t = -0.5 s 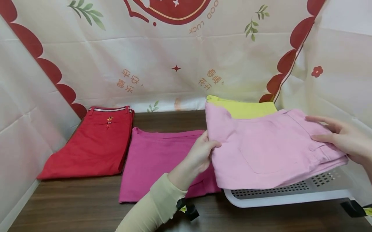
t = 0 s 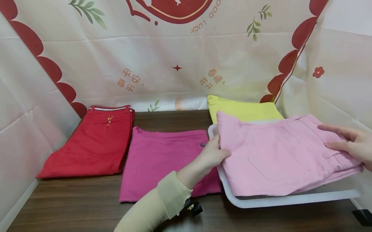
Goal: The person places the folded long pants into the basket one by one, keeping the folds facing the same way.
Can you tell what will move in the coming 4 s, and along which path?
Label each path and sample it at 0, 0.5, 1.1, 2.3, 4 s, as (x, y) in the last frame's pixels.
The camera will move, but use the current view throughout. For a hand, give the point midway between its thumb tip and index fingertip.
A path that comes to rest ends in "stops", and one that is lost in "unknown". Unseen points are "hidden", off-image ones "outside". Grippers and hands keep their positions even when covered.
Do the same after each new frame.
light pink folded pants: (285, 155) (282, 160) (279, 164) (273, 166) (268, 163)
left hand: (234, 141) (242, 147) (235, 163) (236, 172) (236, 172)

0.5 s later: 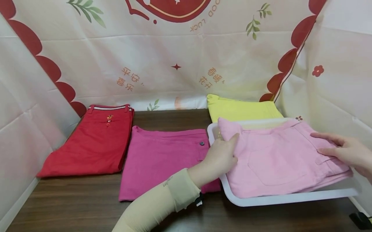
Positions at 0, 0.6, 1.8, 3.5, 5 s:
light pink folded pants: (281, 159) (278, 163) (273, 164) (267, 162) (271, 161)
left hand: (241, 146) (234, 162) (236, 171) (236, 171) (227, 145)
right hand: (319, 137) (313, 151) (299, 163) (295, 160) (273, 142)

